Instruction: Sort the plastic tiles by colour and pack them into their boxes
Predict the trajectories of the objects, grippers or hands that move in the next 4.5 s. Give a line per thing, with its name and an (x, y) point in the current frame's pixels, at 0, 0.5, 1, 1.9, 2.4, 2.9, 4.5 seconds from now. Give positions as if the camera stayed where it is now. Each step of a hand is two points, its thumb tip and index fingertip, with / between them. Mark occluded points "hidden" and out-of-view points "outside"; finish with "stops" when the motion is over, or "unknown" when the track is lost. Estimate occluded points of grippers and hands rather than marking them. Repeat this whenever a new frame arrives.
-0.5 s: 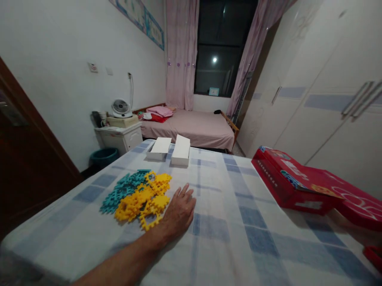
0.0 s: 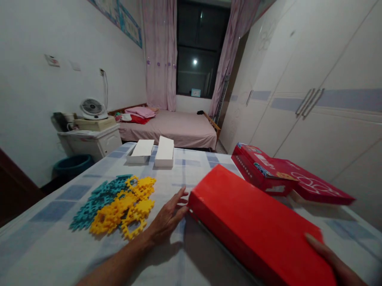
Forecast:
deep plain red box: hidden (220, 217) (228, 205) hidden hidden (328, 236) (328, 236)
shallow white box tray with red marks: hidden (203, 241) (220, 221) (220, 221) (220, 221) (213, 223) (131, 147)
bunch of green plastic tiles: hidden hidden (184, 210) (184, 210) (184, 210) (202, 212) (121, 187)
left hand: (185, 206)/(188, 188) (175, 193)/(178, 183) (178, 182)/(175, 166) (256, 219)/(259, 178) (182, 211)/(185, 201) (177, 215)/(181, 217) (150, 208)/(138, 183)

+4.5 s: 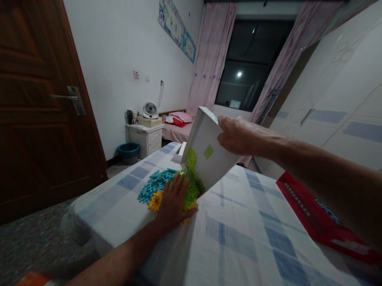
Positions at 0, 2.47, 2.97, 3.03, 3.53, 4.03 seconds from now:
deep plain red box: outside outside outside outside (343, 204) (230, 159)
shallow white box tray with red marks: (210, 151) (250, 174) stops
bunch of green plastic tiles: (191, 181) (185, 186) stops
left hand: (196, 206)/(189, 180) (186, 199)/(190, 187) stops
right hand: (216, 140)/(214, 132) (278, 216)/(280, 205) unknown

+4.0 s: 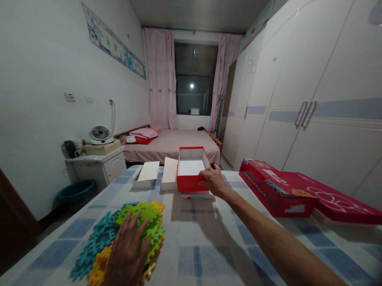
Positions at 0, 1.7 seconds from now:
right hand: (199, 182)/(199, 180) (285, 194)/(280, 192)

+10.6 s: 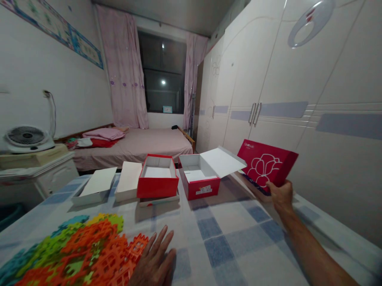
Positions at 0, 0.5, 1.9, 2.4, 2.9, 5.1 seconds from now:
magenta lid with flower outline: (266, 166) (233, 176) (222, 176) stops
large shallow beige box tray: (254, 187) (254, 187) hidden hidden hidden (222, 196)
bunch of purple plastic tiles: hidden (264, 185) hidden hidden (119, 267) (114, 245)
left hand: (167, 258)/(174, 253) (166, 256)/(173, 250) (171, 263)/(174, 258) outside/(174, 263) outside outside/(114, 271)
right hand: (263, 182)/(269, 179) (232, 191)/(235, 185) unknown

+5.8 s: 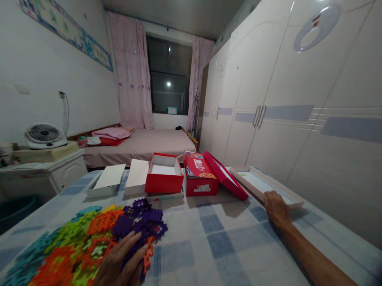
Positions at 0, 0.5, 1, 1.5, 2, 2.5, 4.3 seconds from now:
large shallow beige box tray: (264, 187) (241, 188) stops
bunch of green plastic tiles: (78, 232) (78, 232) (78, 232) (73, 240) (71, 232) (86, 228) (136, 212)
bunch of orange plastic tiles: (87, 250) (87, 250) (87, 250) (96, 266) (108, 257) (114, 262) (114, 262)
bunch of purple plastic tiles: (141, 222) (141, 222) (132, 230) (138, 227) (145, 230) (144, 229) (169, 226)
bunch of yellow plastic tiles: outside outside outside outside (70, 281) outside outside
bunch of teal plastic tiles: (33, 254) (33, 254) (22, 260) (25, 250) (38, 268) (77, 255) (148, 237)
left hand: (132, 265)/(146, 248) (107, 273)/(120, 248) (28, 275)/(24, 256) (83, 243)/(77, 230) (136, 217)/(142, 206) (70, 220)/(77, 215) (139, 195)/(140, 199)
right hand: (263, 196)/(261, 199) (210, 230)/(206, 207) outside/(111, 256) (125, 281)/(125, 241) (141, 261)/(145, 224) (136, 265)/(148, 224) (167, 216)/(170, 201)

